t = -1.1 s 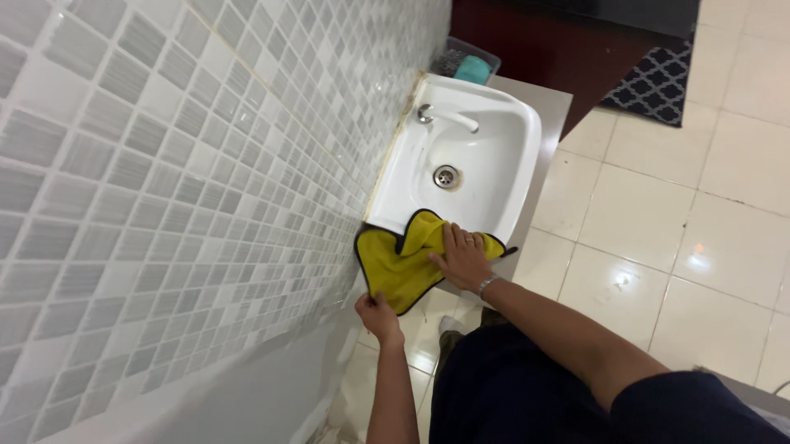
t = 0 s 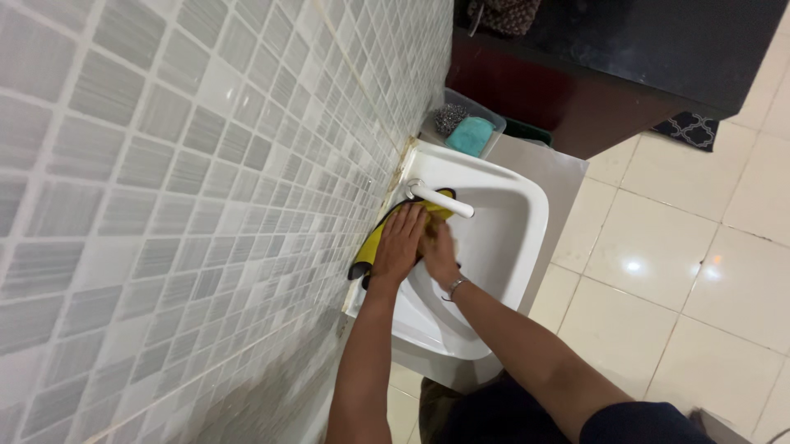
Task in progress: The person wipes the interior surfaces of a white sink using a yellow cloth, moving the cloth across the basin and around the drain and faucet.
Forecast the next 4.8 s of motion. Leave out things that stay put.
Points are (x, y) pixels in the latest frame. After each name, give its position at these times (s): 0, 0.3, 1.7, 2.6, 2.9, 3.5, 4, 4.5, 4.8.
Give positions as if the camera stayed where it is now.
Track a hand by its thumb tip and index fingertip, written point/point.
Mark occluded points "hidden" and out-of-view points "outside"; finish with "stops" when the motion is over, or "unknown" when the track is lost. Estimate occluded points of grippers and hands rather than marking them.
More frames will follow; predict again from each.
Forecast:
yellow cloth with black trim: (405, 232) (403, 255) (482, 277) (465, 268) (458, 302) (434, 336) (386, 279) (388, 255) (403, 285)
left hand: (415, 234)/(421, 210) (401, 266)/(409, 238) (473, 283)/(454, 264) (460, 281)/(442, 257) (455, 325)/(446, 315) (398, 379)/(371, 354) (395, 367)/(371, 351) (398, 356)/(376, 341) (401, 363)/(387, 342)
right hand: (429, 231)/(436, 218) (408, 262)/(415, 231) (481, 268)/(485, 236) (458, 277)/(461, 241) (458, 315)/(463, 286) (429, 342)/(420, 313) (376, 268)/(399, 236) (384, 234)/(409, 208) (403, 300)/(410, 263)

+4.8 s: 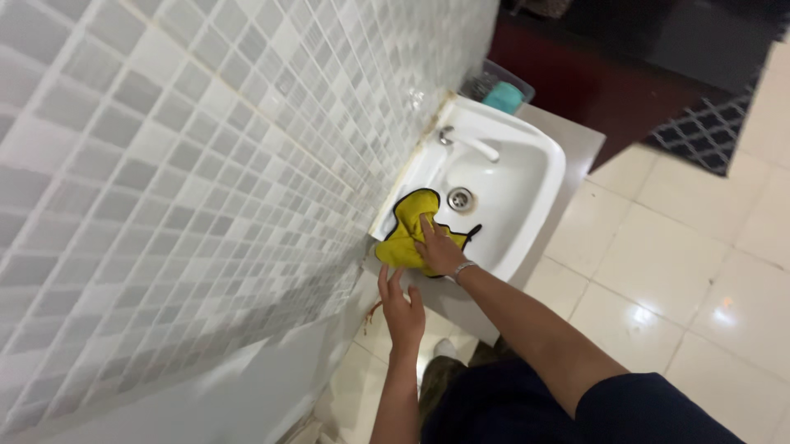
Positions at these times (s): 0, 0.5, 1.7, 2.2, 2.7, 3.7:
yellow cloth with black trim: (417, 233) (487, 254) (485, 211) (475, 234) (471, 276) (421, 204)
left hand: (412, 286)/(401, 268) (483, 276)/(483, 258) (466, 204)/(454, 186) (473, 253)/(452, 230) (454, 290)/(446, 262) (435, 184)/(426, 158)
right hand: (415, 245)/(425, 215) (489, 275)/(491, 255) (465, 204)/(462, 177) (471, 250)/(473, 219) (457, 287)/(461, 261) (420, 184)/(447, 156)

